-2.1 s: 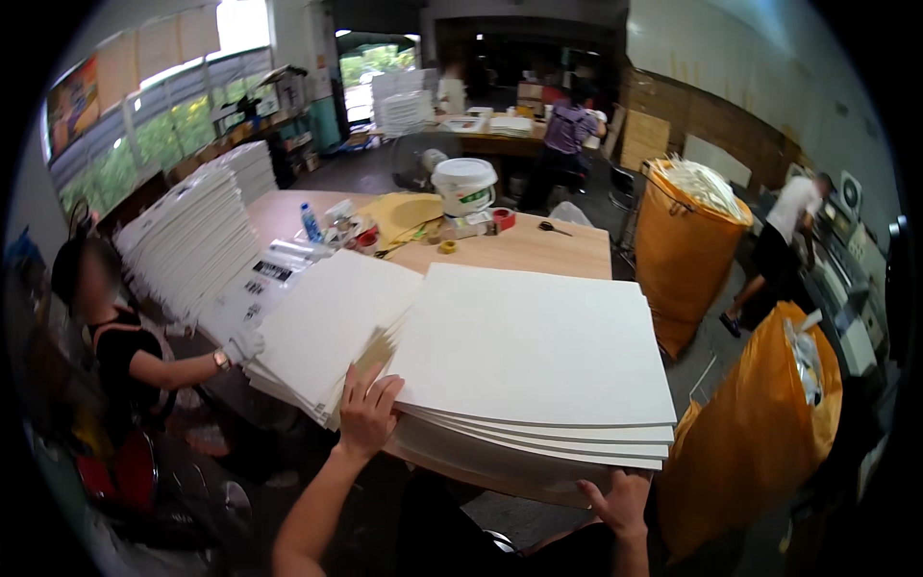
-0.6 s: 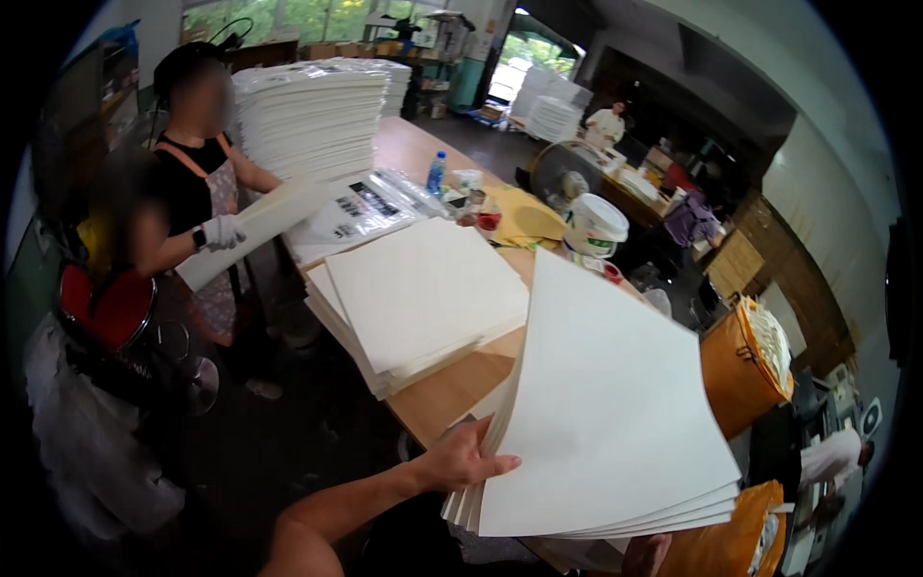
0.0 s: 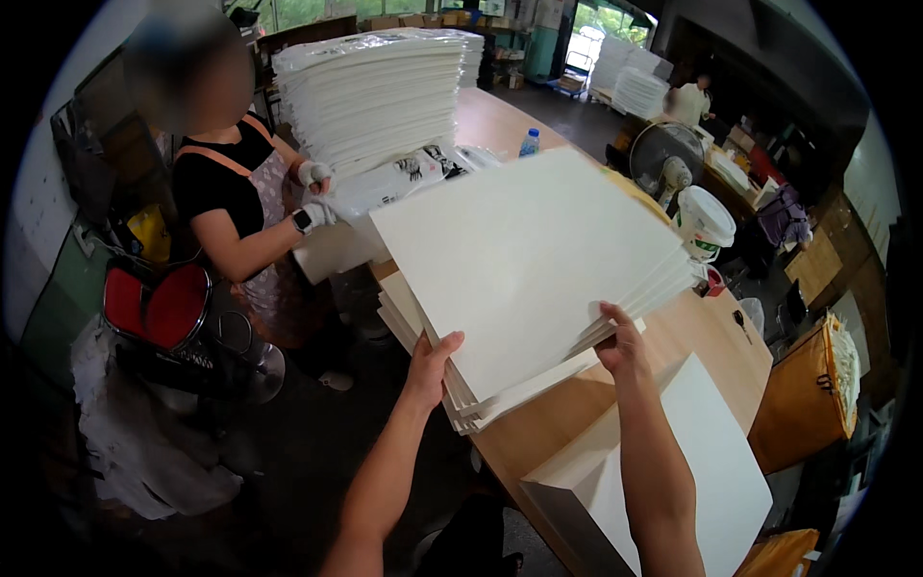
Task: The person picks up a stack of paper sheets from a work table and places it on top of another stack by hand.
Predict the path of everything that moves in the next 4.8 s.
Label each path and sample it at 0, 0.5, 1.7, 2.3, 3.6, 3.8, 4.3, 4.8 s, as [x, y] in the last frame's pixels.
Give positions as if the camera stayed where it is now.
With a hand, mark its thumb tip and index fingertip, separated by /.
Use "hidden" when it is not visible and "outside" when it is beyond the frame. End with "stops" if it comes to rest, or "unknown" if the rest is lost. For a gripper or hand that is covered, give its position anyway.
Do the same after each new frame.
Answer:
bunch of large white paper sheets: [526, 267] [515, 297] [558, 329] stops
left hand: [459, 335]/[457, 314] [462, 346]/[468, 337] [528, 473]/[528, 451] [567, 444]/[573, 415] [554, 446]/[568, 425] [561, 452]/[574, 433] [568, 460]/[583, 440] [567, 459]/[581, 438]
right hand: [603, 302]/[599, 304] [587, 331]/[599, 343] outside outside outside outside outside outside

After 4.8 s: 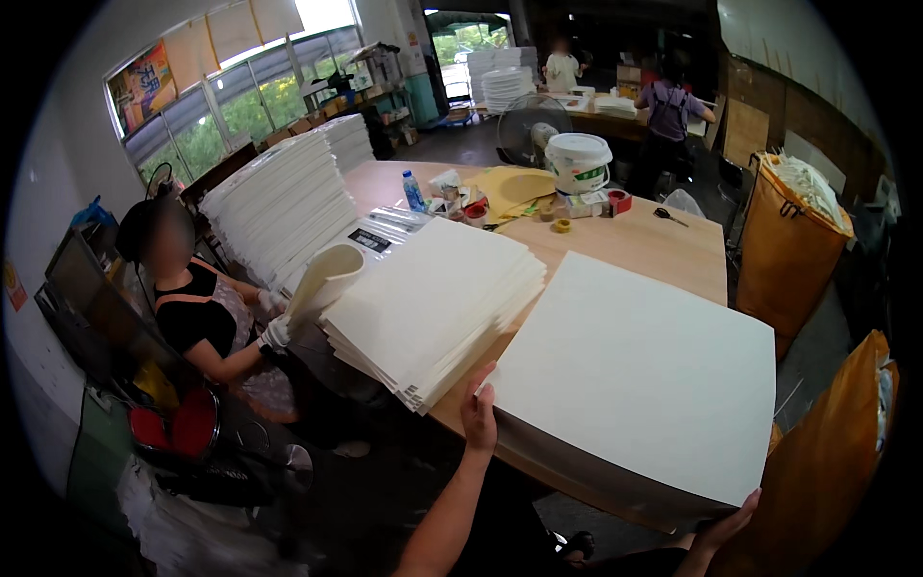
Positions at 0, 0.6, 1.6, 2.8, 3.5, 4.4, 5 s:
left hand: [486, 386]/[492, 366] [487, 387]/[493, 366] [484, 544]/[476, 543] [473, 375]/[490, 357] [692, 460]/[712, 440] [695, 456]/[698, 453] [683, 493]/[711, 453]
right hand: [760, 493]/[751, 472] [760, 494]/[749, 476] [754, 495]/[750, 476] [751, 496]/[747, 474] [754, 494]/[747, 469] [757, 467]/[753, 493] [775, 448]/[764, 472]

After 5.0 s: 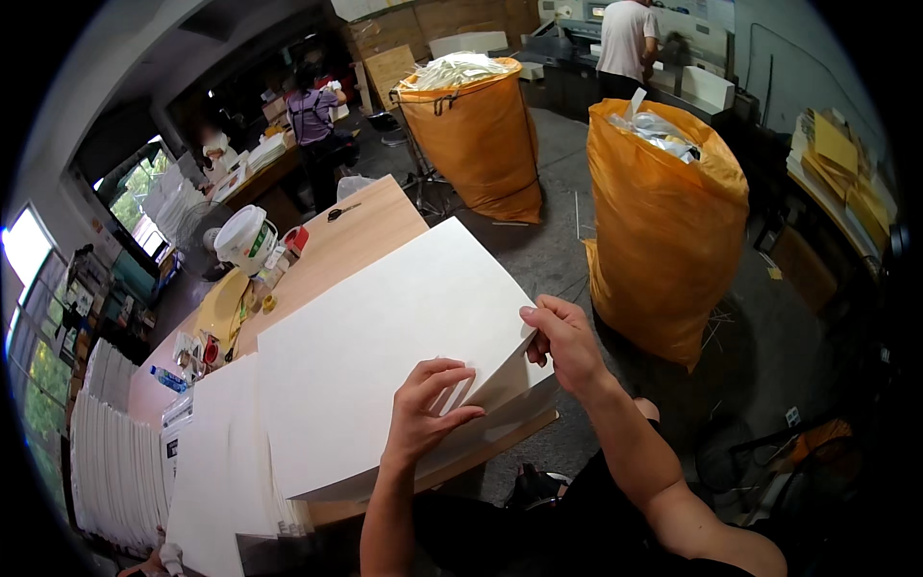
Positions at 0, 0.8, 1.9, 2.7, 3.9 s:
left hand: [487, 417]/[471, 372] [483, 410]/[465, 377] [473, 396]/[476, 364] [479, 404]/[477, 359] [494, 404]/[484, 363]
right hand: [524, 309]/[539, 332] [515, 305]/[528, 331] [518, 306]/[533, 332] [497, 417]/[497, 386] [529, 312]/[538, 336]

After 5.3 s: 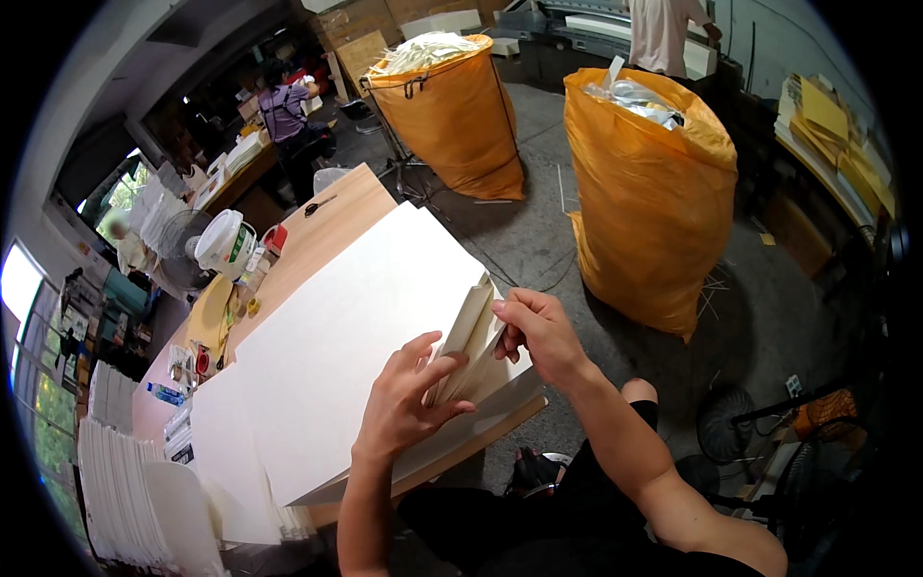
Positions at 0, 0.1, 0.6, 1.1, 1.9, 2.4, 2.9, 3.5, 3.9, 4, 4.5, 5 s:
bunch of large white paper sheets: [361, 339] [360, 338] [365, 338] [382, 335] [367, 336] [369, 338] [372, 334] [368, 335] stops
left hand: [464, 394]/[461, 358] [463, 395]/[460, 359] [462, 394]/[463, 359] [471, 401]/[496, 364] [453, 365]/[483, 332] [480, 403]/[473, 348] [462, 386]/[469, 330] [469, 389]/[474, 351] [469, 394]/[474, 349] [462, 385]/[473, 347] [470, 396]/[474, 356] [465, 385]/[472, 350]
right hand: [497, 303]/[512, 328] [499, 303]/[513, 329] [500, 303]/[511, 327] [491, 407]/[483, 380] [513, 312]/[526, 334] [509, 308]/[516, 333] [518, 308]/[518, 338] [509, 308]/[520, 335] stops

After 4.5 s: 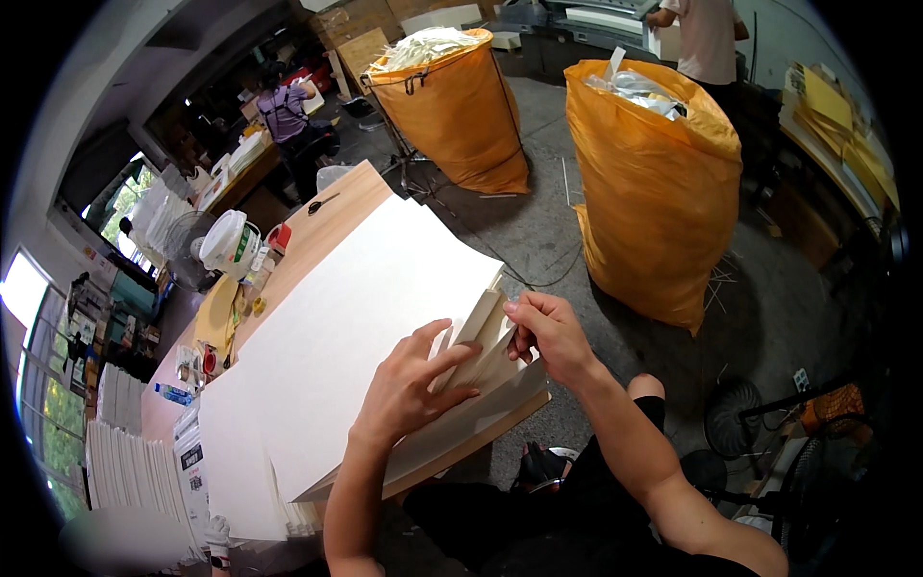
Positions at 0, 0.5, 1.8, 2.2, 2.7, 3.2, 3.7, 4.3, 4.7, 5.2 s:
bunch of large white paper sheets: [363, 332] [362, 332] [363, 332] [374, 325] [336, 346] [336, 346] [345, 339] [362, 325] [363, 327] [385, 309]
left hand: [470, 392]/[474, 352] [465, 381]/[472, 346] [477, 390]/[491, 349] [475, 386]/[469, 328] [480, 370]/[457, 317] [465, 359]/[479, 309] [461, 372]/[475, 345] [456, 380]/[474, 344] [467, 389]/[472, 358] [485, 384]/[490, 344]
right hand: [509, 304]/[521, 329] [506, 307]/[519, 330] [498, 395]/[492, 374] [498, 397]/[490, 374] [511, 381]/[505, 361] [543, 324]/[568, 331] [512, 305]/[520, 326] [510, 309]/[523, 333] [507, 307]/[519, 333] [537, 306]/[523, 322]

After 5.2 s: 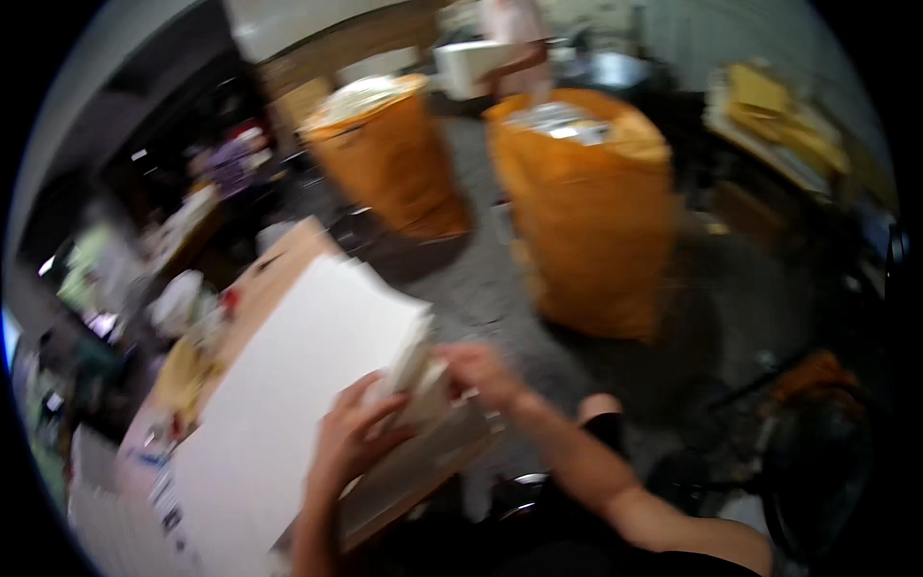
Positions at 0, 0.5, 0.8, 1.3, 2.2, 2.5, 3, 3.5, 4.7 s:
bunch of large white paper sheets: [303, 382] [302, 387] [302, 389] [289, 394] [288, 395] [288, 396] [283, 395] [298, 377] [298, 412]
left hand: [406, 435]/[400, 400] [337, 445]/[334, 414] [377, 443]/[375, 407] [382, 443]/[383, 406] [392, 448]/[383, 410] [372, 429]/[381, 406] [389, 447]/[382, 411] [400, 440]/[394, 407] [302, 572]/[288, 561]
right hand: [436, 358]/[428, 374] [379, 382]/[377, 390] [436, 375]/[429, 389] [434, 376]/[439, 391] [407, 371]/[423, 391] [406, 373]/[423, 393] [407, 368]/[422, 389] [427, 448]/[409, 425] [420, 460]/[423, 434]

